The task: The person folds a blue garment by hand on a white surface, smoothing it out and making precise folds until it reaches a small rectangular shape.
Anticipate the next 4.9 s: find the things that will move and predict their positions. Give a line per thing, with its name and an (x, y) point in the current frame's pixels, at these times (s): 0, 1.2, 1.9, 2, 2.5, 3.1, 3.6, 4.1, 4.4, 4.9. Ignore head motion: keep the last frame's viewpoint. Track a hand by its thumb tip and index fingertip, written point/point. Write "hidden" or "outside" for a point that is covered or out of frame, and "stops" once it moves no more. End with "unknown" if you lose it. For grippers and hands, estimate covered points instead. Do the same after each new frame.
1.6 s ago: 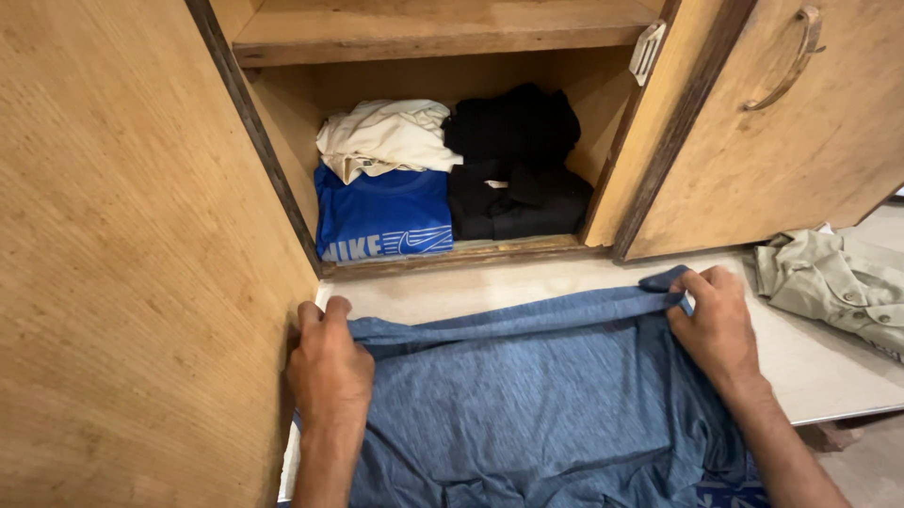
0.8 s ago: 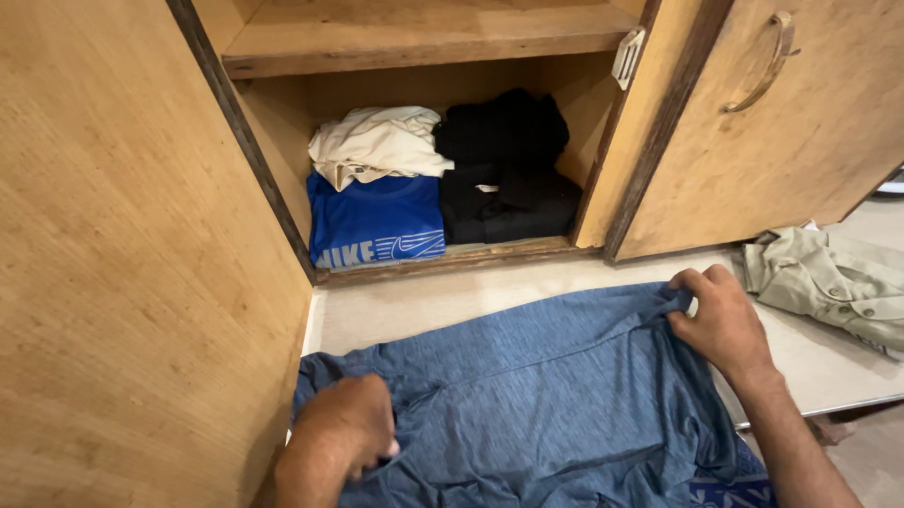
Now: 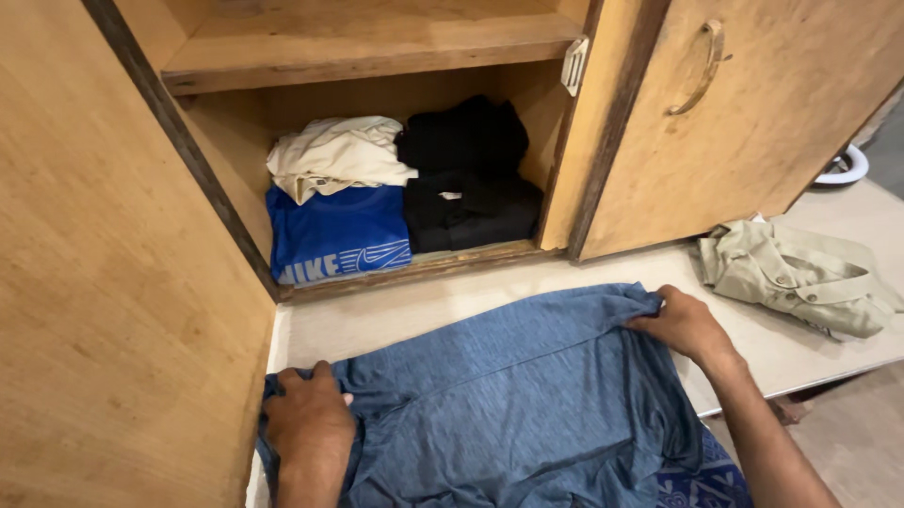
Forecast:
left hand: (348, 395)/(323, 377) (397, 366)/(378, 340) (394, 384)/(387, 366) (391, 374)/(393, 359) (372, 391)/(393, 361) (387, 376)/(390, 347) (390, 383)/(374, 337) (390, 376)/(367, 338) (364, 367)/(343, 334) (351, 355)/(344, 342)
right hand: (630, 323)/(657, 308) (659, 288)/(661, 278) (649, 301)/(674, 283) (644, 318)/(661, 295) (675, 316)/(674, 313) (672, 331)/(678, 322) (653, 318)/(659, 309) (674, 311)/(670, 286) (662, 305)/(662, 263) (656, 290)/(654, 270)

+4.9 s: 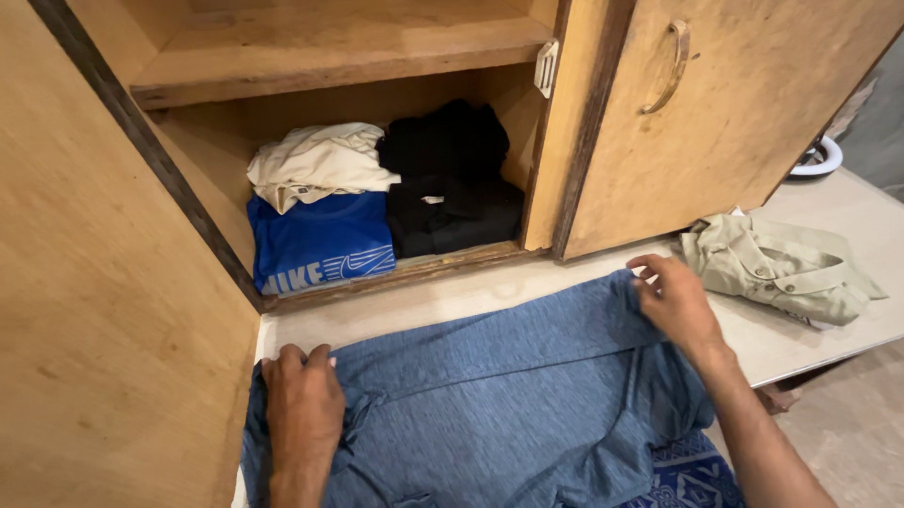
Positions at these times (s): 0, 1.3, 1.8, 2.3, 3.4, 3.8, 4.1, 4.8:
heathered blue T-shirt: (483, 406) (485, 412) (487, 411) (487, 412) (514, 398) stops
left hand: (331, 362)/(324, 349) (364, 374)/(370, 367) (370, 389)/(362, 349) (376, 402)/(360, 349) (338, 378)/(305, 398) (371, 449)/(353, 407) (314, 431)/(328, 418) (290, 378)/(293, 358)
right hand: (635, 285)/(633, 265) (635, 335)/(625, 334) (613, 336)/(610, 290) (620, 315)/(625, 287) (582, 314)/(577, 275) (581, 313)/(576, 274) (582, 312)/(577, 274) (573, 309)/(570, 270)

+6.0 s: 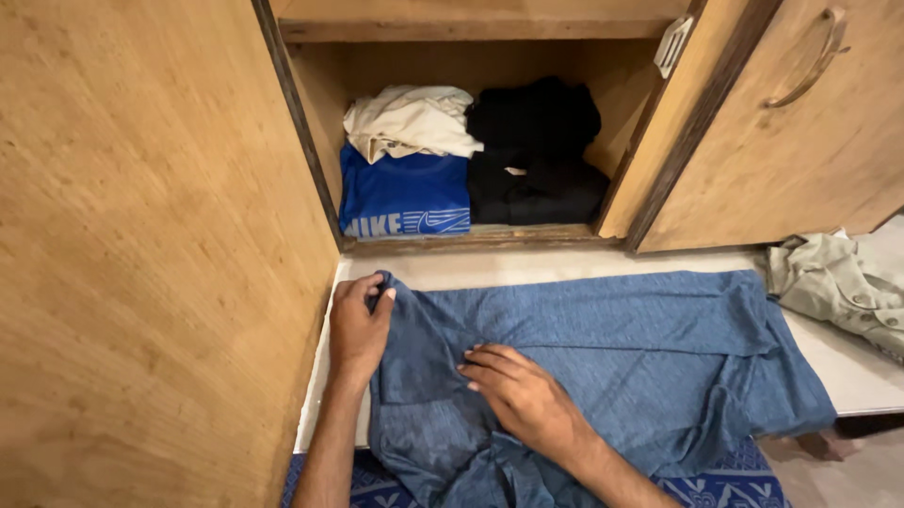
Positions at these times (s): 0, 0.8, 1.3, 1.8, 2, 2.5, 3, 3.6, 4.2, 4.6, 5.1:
heathered blue T-shirt: (579, 375) (579, 385) (582, 384) (595, 384) (554, 392) (562, 389) (560, 385) (542, 376) (530, 369) stops
left hand: (391, 293)/(379, 275) (375, 304)/(349, 275) (378, 316)/(363, 287) (450, 319)/(447, 291) (487, 341)/(462, 299) (462, 341)/(443, 294) (483, 351)/(454, 305) (438, 348)/(429, 294) (491, 365)/(476, 307) (480, 355)/(470, 305) (405, 347)/(406, 318)
right hand: (476, 389)/(466, 370) (485, 376)/(473, 362) (481, 383)/(474, 366) (503, 363)/(490, 341) (544, 335)/(549, 294) (568, 331)/(570, 289) (574, 324)/(575, 287) (715, 313)/(723, 296) (717, 281)/(716, 278) (703, 284)/(723, 296) (680, 298)/(717, 297)

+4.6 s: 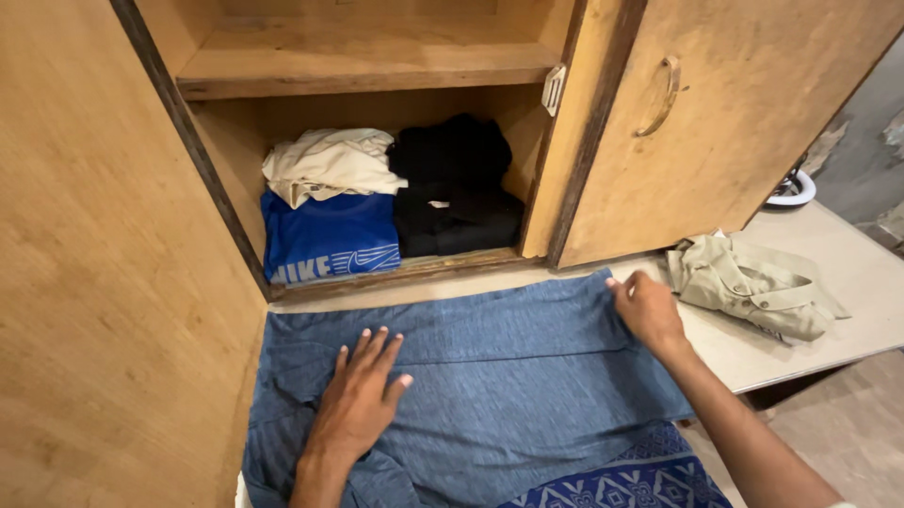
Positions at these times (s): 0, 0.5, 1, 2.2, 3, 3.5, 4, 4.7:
heathered blue T-shirt: (463, 391) (465, 393) (471, 389) (477, 395) (487, 391) (495, 389) stops
left hand: (413, 384)/(400, 335) (338, 388)/(335, 358) (321, 370)/(319, 349) (372, 384)/(332, 338) (338, 363)/(312, 333) (301, 356)/(280, 331) (333, 377)/(316, 387) (293, 429)/(307, 411)
right hand: (612, 282)/(631, 290) (596, 297)/(627, 291) (616, 269)/(628, 267) (602, 278)/(614, 257) (588, 311)/(595, 267) (598, 311)/(604, 266) (453, 383)/(448, 364) (402, 416)/(383, 398)

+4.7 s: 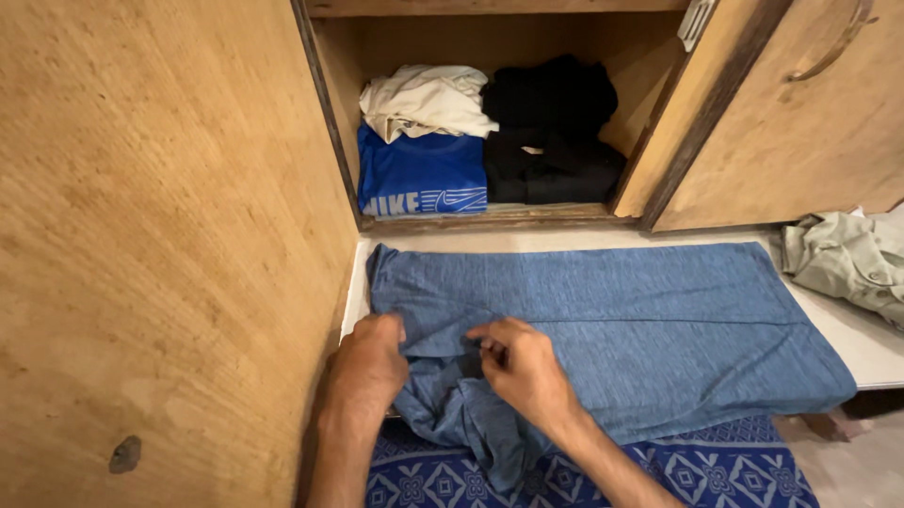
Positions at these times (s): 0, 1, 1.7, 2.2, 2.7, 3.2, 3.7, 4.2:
heathered blue T-shirt: (586, 347) (581, 345) (581, 348) (584, 349) (581, 337) (577, 324) (576, 322) (565, 324)
left hand: (384, 347)/(397, 333) (384, 356)/(391, 348) (383, 363)/(391, 357) (382, 355)/(396, 337) (383, 304)/(376, 268) (383, 293)/(364, 265) (384, 303)/(373, 263) (399, 277)/(369, 248)
right hand: (488, 352)/(472, 332) (478, 355)/(482, 348) (486, 362)/(486, 346) (481, 360)/(482, 338) (454, 286)/(445, 281) (375, 247)/(367, 236) (388, 242)/(380, 237) (399, 269)/(392, 241)

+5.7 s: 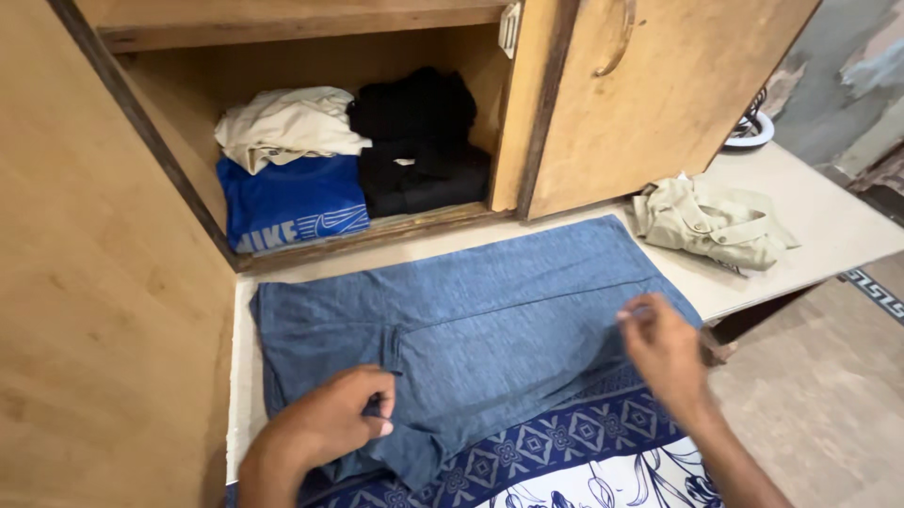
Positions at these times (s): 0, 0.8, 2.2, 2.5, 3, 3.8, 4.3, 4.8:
heathered blue T-shirt: (473, 339) (474, 322) (465, 309) (469, 313) (460, 306) (430, 316) (420, 304) (430, 299)
left hand: (387, 435)/(376, 416) (381, 389)/(365, 389) (349, 310)/(320, 274) (324, 296)/(321, 293) (361, 308)/(343, 277) (360, 345)/(344, 296) (491, 328)/(471, 283) (500, 329)/(480, 281)
right hand: (627, 318)/(631, 309) (681, 318)/(715, 310) (625, 244)/(627, 239) (628, 236)/(630, 238) (631, 228)/(639, 217) (477, 362)/(483, 305) (526, 299)/(536, 260) (611, 285)/(608, 279)

